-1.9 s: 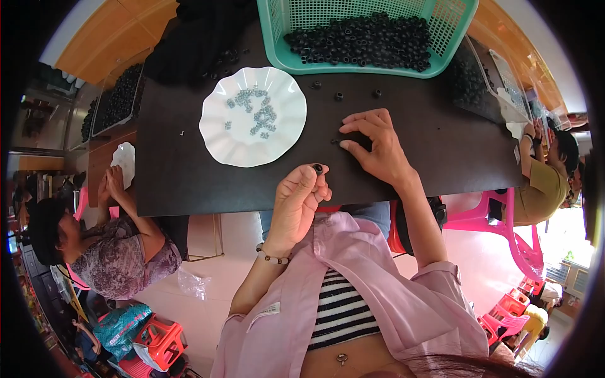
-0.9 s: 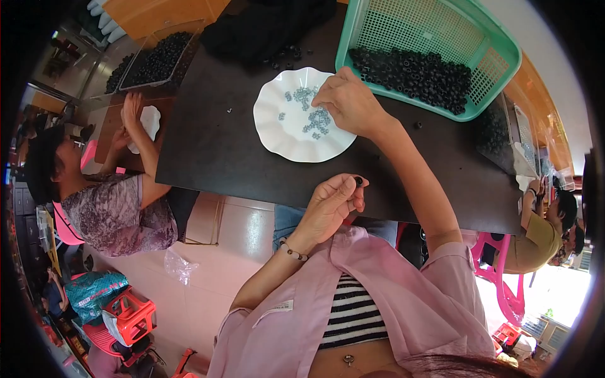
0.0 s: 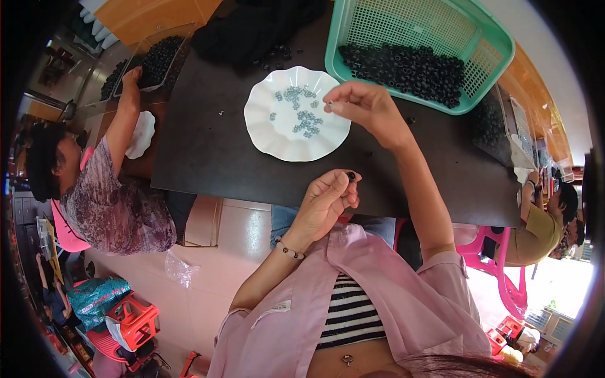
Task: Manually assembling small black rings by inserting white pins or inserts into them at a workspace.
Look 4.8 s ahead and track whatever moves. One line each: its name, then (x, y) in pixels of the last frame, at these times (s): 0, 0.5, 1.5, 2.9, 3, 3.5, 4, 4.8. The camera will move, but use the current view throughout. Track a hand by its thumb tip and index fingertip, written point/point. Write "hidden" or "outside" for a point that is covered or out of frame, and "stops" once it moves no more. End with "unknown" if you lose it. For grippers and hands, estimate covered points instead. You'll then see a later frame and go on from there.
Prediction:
black plastic ring: (351, 176) (362, 168) (365, 168) (355, 163) (356, 164) (365, 169) (369, 170) (370, 177)
small silver insert: (330, 104) (370, 164) (369, 167) (355, 163) (356, 164) hidden hidden hidden
tiny dark insert: (370, 147) (370, 147) (370, 147) (368, 147) (373, 150) (379, 166) (376, 168) hidden
left hand: (341, 174)/(358, 177) (348, 166)/(361, 173) (356, 168)/(367, 169) (347, 160)/(359, 164) (348, 160)/(359, 165) (357, 166)/(367, 172) (360, 167)/(369, 173) (362, 175)/(369, 175)
right hand: (333, 108)/(328, 103) (376, 171)/(378, 163) (375, 173)/(375, 162) (373, 152)/(372, 147) (378, 153)/(376, 150) (384, 168)/(380, 161) (377, 172)/(378, 165) (377, 180)/(376, 169)

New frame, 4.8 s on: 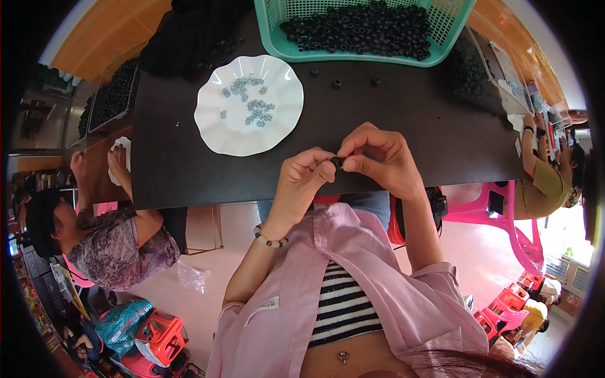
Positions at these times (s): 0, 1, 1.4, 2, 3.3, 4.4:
black plastic ring: (337, 163) (344, 173) (346, 176) (348, 177) (384, 128) hidden
left hand: (327, 163)/(337, 159) (329, 170)/(345, 176) (335, 176)/(347, 181) (337, 177)/(350, 174) (339, 150)/(354, 149) (330, 153)/(347, 148)
right hand: (343, 166)/(341, 154) (352, 188)/(329, 165) (355, 183)/(335, 168) (353, 184)/(336, 169) (386, 134)/(383, 119) (398, 39)/(396, 32)

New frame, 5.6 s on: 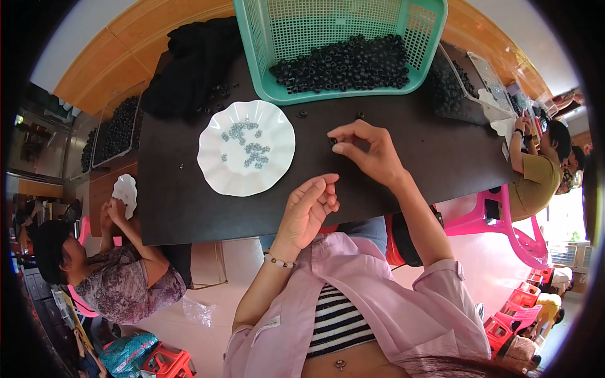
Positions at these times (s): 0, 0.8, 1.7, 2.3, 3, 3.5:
black plastic ring: (333, 143) (320, 178) (315, 182) stops
left hand: (320, 183)/(335, 177) (311, 181)/(323, 182) stops
right hand: (339, 150)/(333, 136) (329, 182)/(321, 168) (297, 64)/(293, 64) (299, 67)/(296, 65) (302, 64)/(296, 62) (298, 65)/(290, 61)

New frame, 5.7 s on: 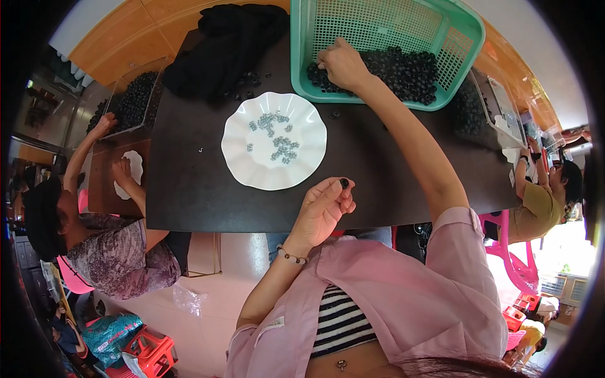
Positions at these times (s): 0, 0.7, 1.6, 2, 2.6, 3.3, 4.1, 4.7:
black plastic ring: hidden (343, 182) (344, 187) (346, 189) (349, 194) (351, 196) (349, 192) (348, 188)
bunch of small silver inserts: (285, 146) (285, 146) (285, 146) (285, 146) (281, 152) (278, 146) (288, 138) (296, 131)
right hand: (326, 63)/(324, 63) (355, 141)/(349, 129) (348, 136)/(343, 127) (310, 142)/(301, 136) (290, 147)/(280, 143) (301, 148)/(288, 147) (283, 168)/(275, 166) (304, 123)/(291, 131)

